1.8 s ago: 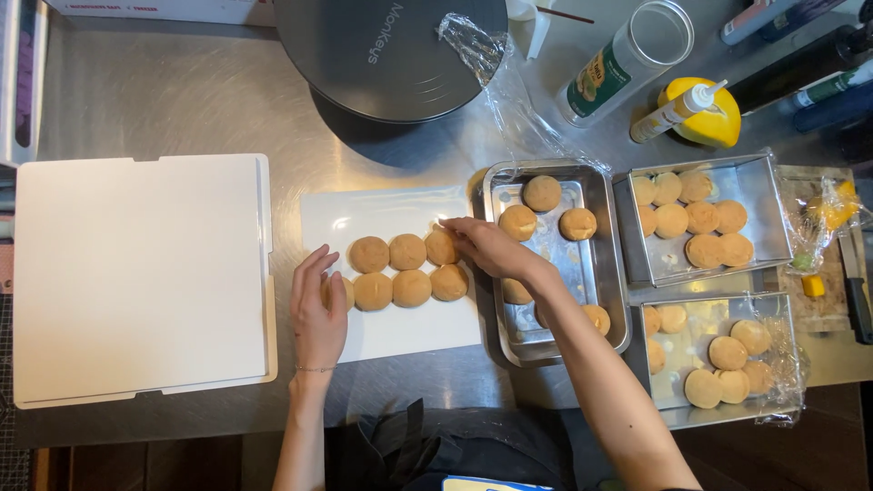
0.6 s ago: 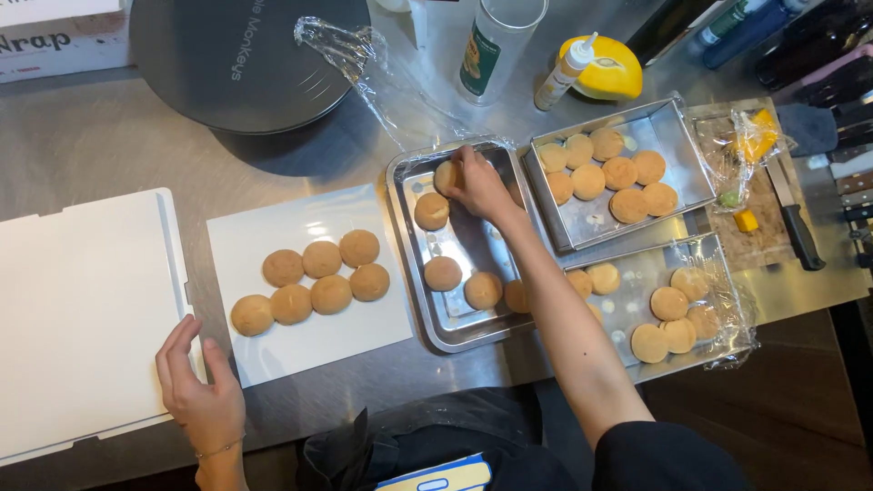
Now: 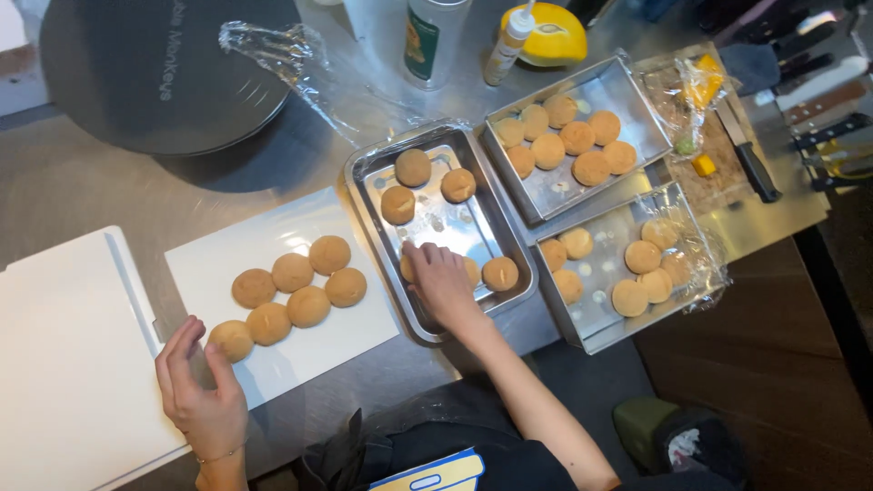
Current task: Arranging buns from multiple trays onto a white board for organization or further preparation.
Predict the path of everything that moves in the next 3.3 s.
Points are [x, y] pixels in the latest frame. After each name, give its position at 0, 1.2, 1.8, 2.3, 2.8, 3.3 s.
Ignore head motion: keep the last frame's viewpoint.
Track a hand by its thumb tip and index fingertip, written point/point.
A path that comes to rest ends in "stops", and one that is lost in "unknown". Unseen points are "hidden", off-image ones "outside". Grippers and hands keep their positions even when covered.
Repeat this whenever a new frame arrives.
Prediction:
round golden bun: [577, 138] [577, 138] [577, 132] [472, 206] [215, 309] [211, 289]
right hand: [412, 285]/[409, 245] [622, 153]/[635, 134] [576, 152]/[586, 105] [463, 220]/[486, 176] [329, 310]/[329, 265] [358, 280]/[358, 251]

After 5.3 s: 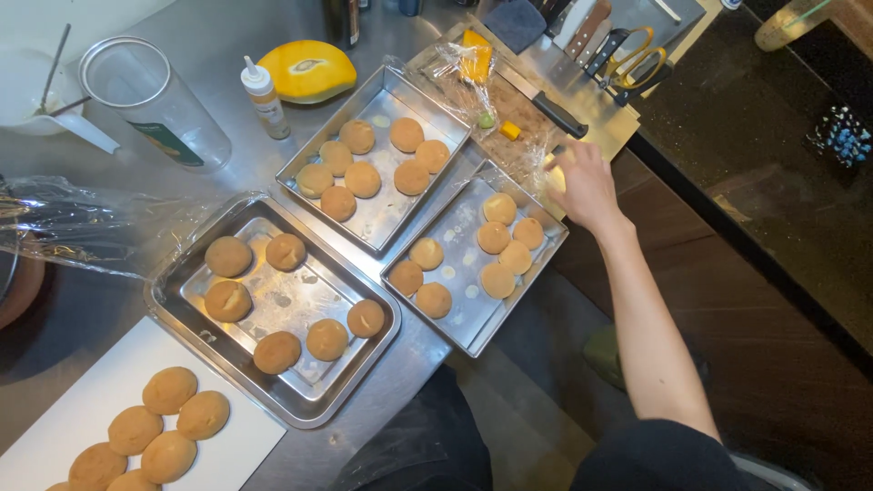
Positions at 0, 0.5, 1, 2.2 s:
round golden bun: [529, 233] [529, 233] [527, 216] [8, 459]
clear plastic wrap: [546, 164] [529, 153] [529, 153] hidden
right hand: [547, 186]/[557, 159] [540, 246]/[525, 209] [537, 228]/[540, 197] [18, 425]/[33, 413]

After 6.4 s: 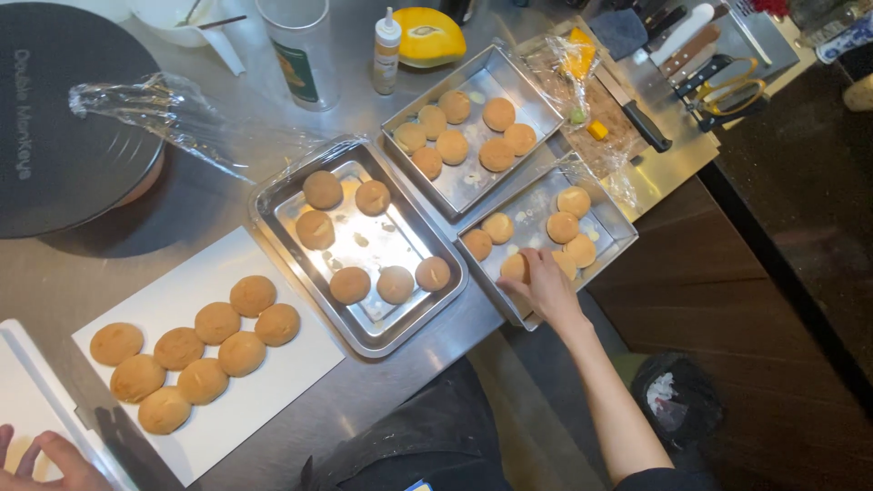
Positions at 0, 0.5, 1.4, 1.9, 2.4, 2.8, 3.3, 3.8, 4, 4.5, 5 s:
round golden bun: [116, 344] [116, 344] [78, 352] [76, 356] [71, 356] [71, 356] [71, 356] [71, 356] [71, 356] [71, 356] hidden
round golden bun: [516, 270] [522, 270] [154, 313] [141, 320] [149, 315] stops
round golden bun: [322, 190] [322, 190] [322, 190] [322, 190] [322, 190] [322, 190] [313, 187] [310, 183] [218, 259] [192, 291] [200, 294]
right hand: [505, 282]/[522, 250] [525, 291]/[511, 258] [123, 332]/[135, 297] [123, 323]/[129, 300] [565, 278]/[505, 225] [544, 223]/[500, 193] [296, 199]/[324, 172] [285, 203]/[311, 170] [203, 275]/[226, 236] [182, 277]/[197, 266] [221, 248]/[219, 222]

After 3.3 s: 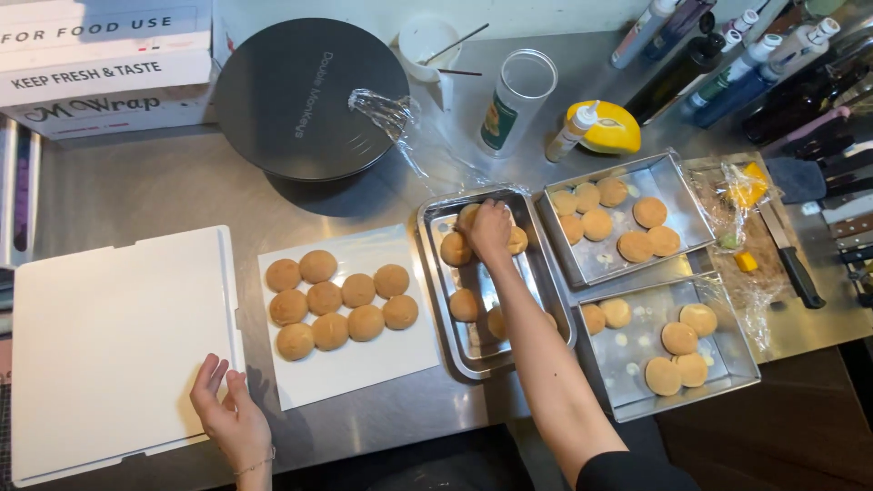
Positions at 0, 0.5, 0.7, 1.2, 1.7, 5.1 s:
round golden bun: [471, 217] [482, 215] [387, 247] [356, 265] [361, 259] [361, 259]
left hand: [234, 373]/[211, 358] [221, 353]/[196, 338] [244, 335]/[225, 319] [279, 331]/[272, 317] [300, 293]/[286, 268] unknown
right hand: [454, 222]/[484, 208] [455, 223]/[487, 206] [374, 256]/[399, 232] [359, 252]/[367, 247] [430, 245]/[424, 223] [706, 370]/[722, 352]

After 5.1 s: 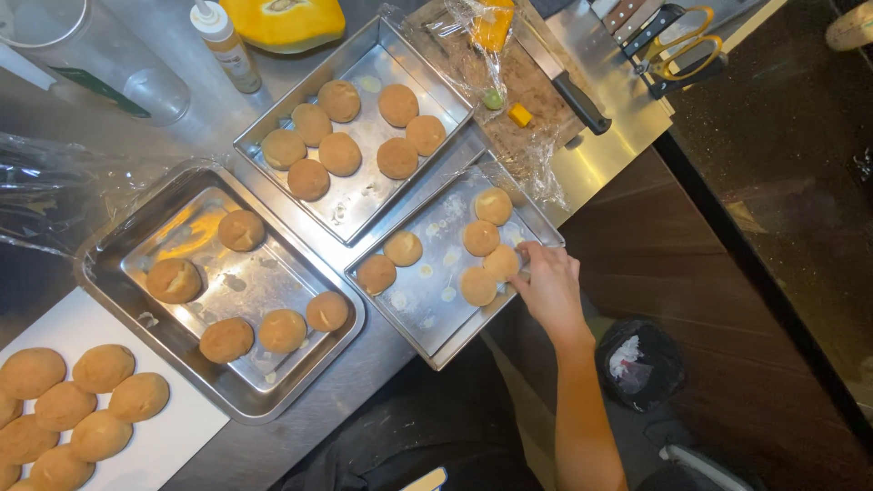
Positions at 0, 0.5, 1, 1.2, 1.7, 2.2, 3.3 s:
round golden bun: [502, 263] [496, 263] [500, 263] [354, 293] [33, 332] [39, 337] [39, 337]
right hand: [511, 275]/[521, 249] [502, 282]/[508, 248] [496, 277]/[518, 243] [370, 315]/[372, 252] [91, 325]/[41, 300] [109, 304]/[53, 287] [47, 389]/[20, 341]

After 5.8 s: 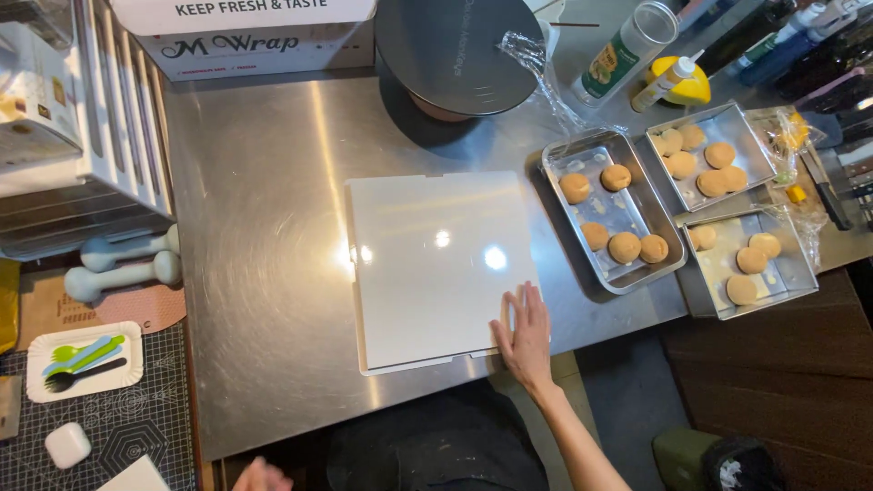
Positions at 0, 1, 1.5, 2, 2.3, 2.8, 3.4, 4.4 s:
round golden bun: [719, 154] [719, 154] [719, 154] [719, 154] [719, 154] [719, 154] [719, 154] [742, 128]
large white square board: [442, 270] [414, 269] [414, 274] [409, 244] stops
left hand: [255, 455]/[274, 470] [343, 259]/[316, 223] [476, 380]/[479, 356] [500, 325]/[504, 307] [573, 244]/[565, 228] [562, 202]/[566, 181] [620, 232]/[618, 201] [680, 194]/[701, 164]
right hand: [495, 322]/[513, 291] [437, 355]/[450, 334] [457, 233]/[459, 208] [797, 358]/[787, 330] [785, 289]/[753, 264] [690, 215]/[692, 198] [755, 201]/[760, 191] [724, 140]/[738, 125]

